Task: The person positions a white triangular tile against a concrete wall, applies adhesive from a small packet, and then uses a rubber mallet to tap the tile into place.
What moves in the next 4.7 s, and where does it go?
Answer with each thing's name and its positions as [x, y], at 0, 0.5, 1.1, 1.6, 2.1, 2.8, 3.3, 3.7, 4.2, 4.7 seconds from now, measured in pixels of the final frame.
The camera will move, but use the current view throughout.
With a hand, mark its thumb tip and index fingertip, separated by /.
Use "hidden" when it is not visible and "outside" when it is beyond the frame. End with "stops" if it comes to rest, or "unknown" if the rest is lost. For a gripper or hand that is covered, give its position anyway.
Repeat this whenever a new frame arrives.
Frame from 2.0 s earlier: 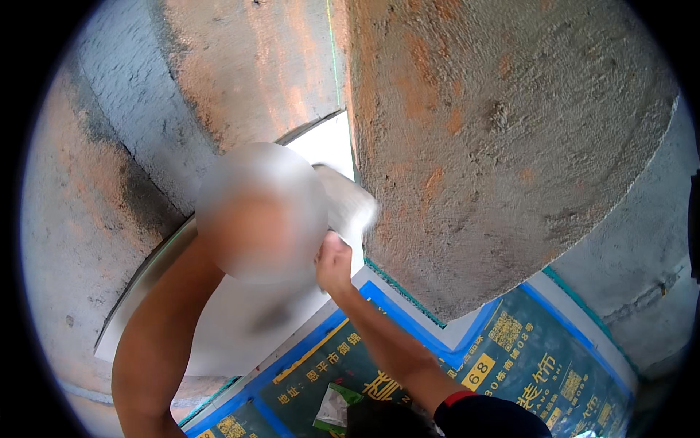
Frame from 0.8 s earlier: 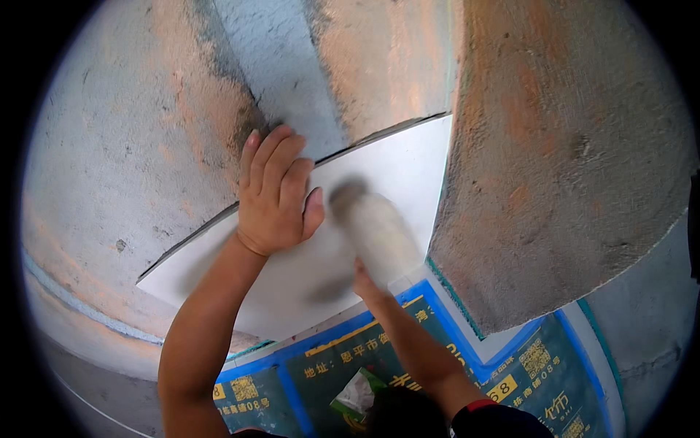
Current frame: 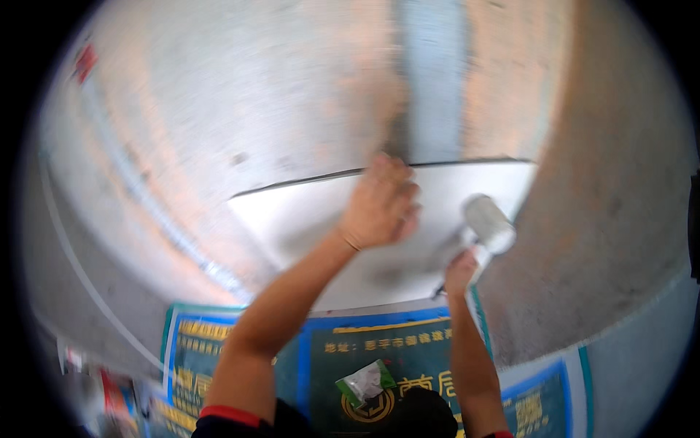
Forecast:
white-headed rubber mallet: [487, 227] [435, 272] [440, 256] [427, 281] [408, 333] [390, 351] [347, 340] [374, 336] [435, 320] [448, 332]
left hand: [410, 210]/[412, 189] [325, 226]/[328, 244] [342, 263]/[347, 280] [351, 262]/[357, 292] [353, 263]/[358, 292] [354, 262]/[350, 289] [351, 262]/[349, 286] [339, 277]/[345, 284] [411, 255]/[412, 254] [440, 247]/[438, 247]
right hand: [465, 248]/[454, 262] [422, 271]/[417, 255] [448, 274]/[468, 269] [431, 290]/[447, 283] [419, 320]/[438, 307] [404, 333]/[421, 325] [362, 315]/[368, 296] [406, 341]/[424, 343] [419, 328]/[405, 331] [420, 314]/[406, 313]

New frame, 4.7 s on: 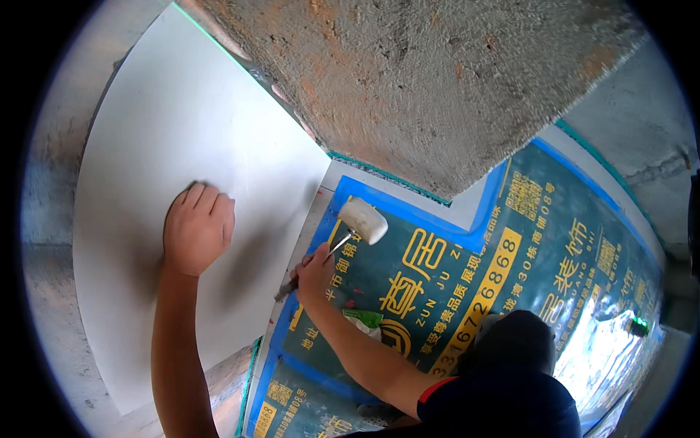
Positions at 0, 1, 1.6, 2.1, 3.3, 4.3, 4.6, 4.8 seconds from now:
white-headed rubber mallet: [361, 222] [384, 228] [349, 194] [335, 175] [334, 166] [257, 103] [239, 98] [233, 106]
left hand: [223, 205]/[219, 210] [229, 207]/[222, 212] [224, 213]/[220, 217] [229, 211]/[226, 209] [235, 222]/[236, 211] stops
right hand: [317, 242]/[307, 257] [338, 239]/[322, 248] [305, 226]/[289, 241] [304, 217]/[293, 238] [296, 209]/[286, 222] [262, 170]/[265, 173] [249, 168]/[257, 180] [256, 171]/[259, 176]

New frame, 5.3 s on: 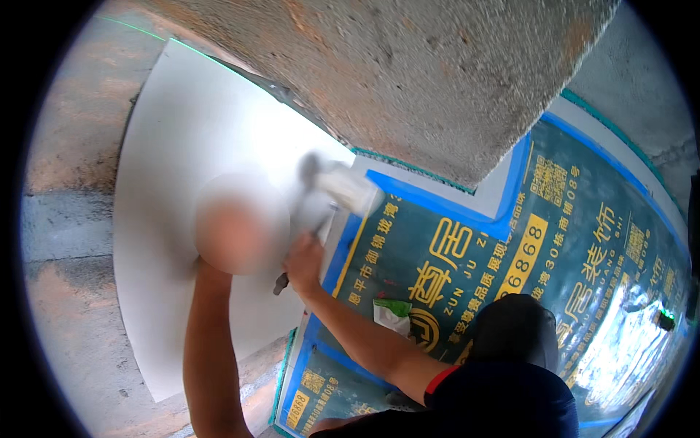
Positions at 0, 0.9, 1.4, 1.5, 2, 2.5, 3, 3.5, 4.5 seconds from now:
white-headed rubber mallet: [348, 191] [338, 206] [361, 227] [372, 239] [369, 220] [393, 263] [364, 304] [353, 309] [352, 297]
left hand: [256, 221]/[254, 217] [258, 214]/[255, 214] [273, 302]/[281, 291] [273, 293]/[282, 288] [271, 284]/[296, 292] stops
right hand: [314, 225]/[306, 237] [312, 228]/[307, 245] [396, 245]/[405, 237] [414, 230]/[419, 216] [378, 205]/[375, 180] [375, 234]/[373, 210] [344, 278]/[346, 258] [339, 288]/[337, 270] [332, 279]/[333, 257]

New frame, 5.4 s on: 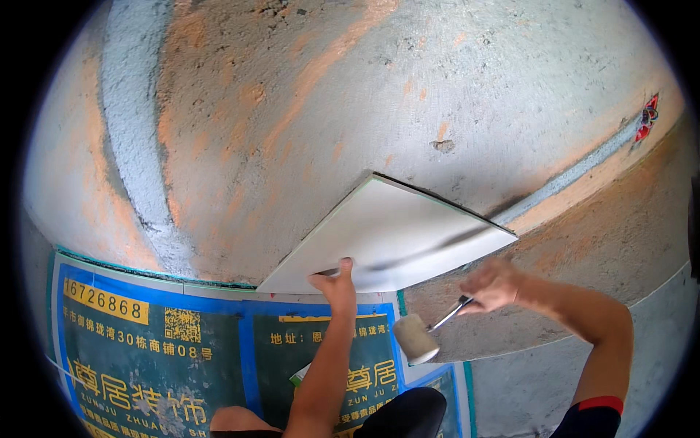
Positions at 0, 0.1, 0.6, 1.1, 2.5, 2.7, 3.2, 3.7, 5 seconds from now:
white-headed rubber mallet: [417, 337] [411, 283] [414, 294] [385, 283] [453, 278] [458, 314] [450, 295] [459, 268] [388, 298]
left hand: [347, 258]/[318, 260] [347, 259]/[317, 264] [340, 258]/[318, 258] [339, 257]/[336, 257] [441, 250]/[441, 251] [442, 250]/[442, 252] [438, 250]/[441, 252] [438, 251]/[440, 252] [403, 252]/[407, 248]
right hand: [460, 308]/[478, 285] [460, 276]/[485, 260] [466, 278]/[487, 259] [387, 318]/[386, 323] [438, 276]/[424, 276] [447, 289]/[434, 287] [435, 280]/[422, 281] [444, 276]/[431, 276] [382, 323]/[367, 334]

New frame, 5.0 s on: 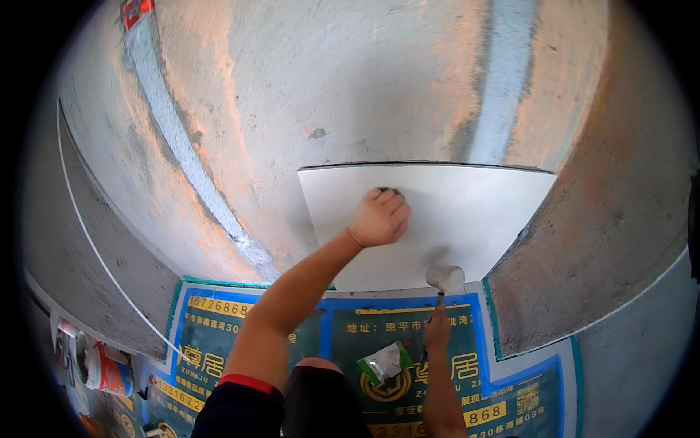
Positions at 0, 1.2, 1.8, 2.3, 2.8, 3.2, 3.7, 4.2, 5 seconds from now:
white-headed rubber mallet: [445, 280] [432, 355] [400, 302] [399, 303] [404, 287] [404, 242] [424, 247] [379, 329] [347, 366]
left hand: [403, 223]/[402, 218] [366, 272]/[375, 279] [372, 272]/[374, 285] [372, 270]/[372, 283] [364, 258]/[377, 268] [366, 244]/[379, 260] [369, 242]/[378, 259] [380, 313]/[393, 314] [344, 382]/[351, 331]
right hand: [439, 306]/[430, 320] [452, 345]/[462, 336] [415, 293]/[425, 290] [414, 289]/[425, 282] [424, 277]/[446, 266] [422, 221]/[440, 207] [449, 236]/[469, 225] [432, 332]/[445, 328] [404, 396]/[430, 399]

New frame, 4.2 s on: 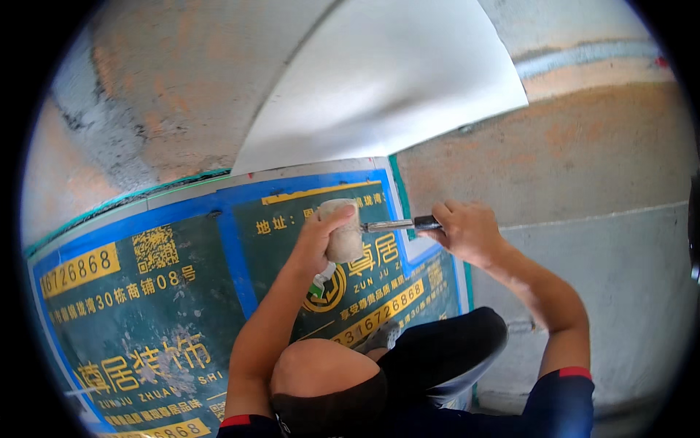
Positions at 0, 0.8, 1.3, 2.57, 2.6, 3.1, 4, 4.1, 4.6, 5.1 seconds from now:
white-headed rubber mallet: [343, 230] [351, 303] [349, 269] [329, 288] [328, 290] [320, 295] [352, 253] [357, 252] [383, 250] [381, 245]
left hand: [350, 209]/[352, 206] [375, 330]/[377, 258] [355, 244]/[349, 236] [334, 272]/[328, 264] [332, 277]/[325, 267] [321, 277]/[314, 269] [301, 258]/[299, 258] [301, 261]/[301, 264] [308, 259]/[304, 261] [289, 269]/[284, 268]
right hand: [425, 229]/[444, 224] [418, 309]/[432, 302] [427, 266]/[428, 260] [397, 301]/[406, 294] [397, 308]/[405, 302] [389, 292]/[396, 289] [388, 273]/[400, 272] [393, 270]/[403, 269] [412, 258]/[427, 259] [399, 257]/[413, 266]

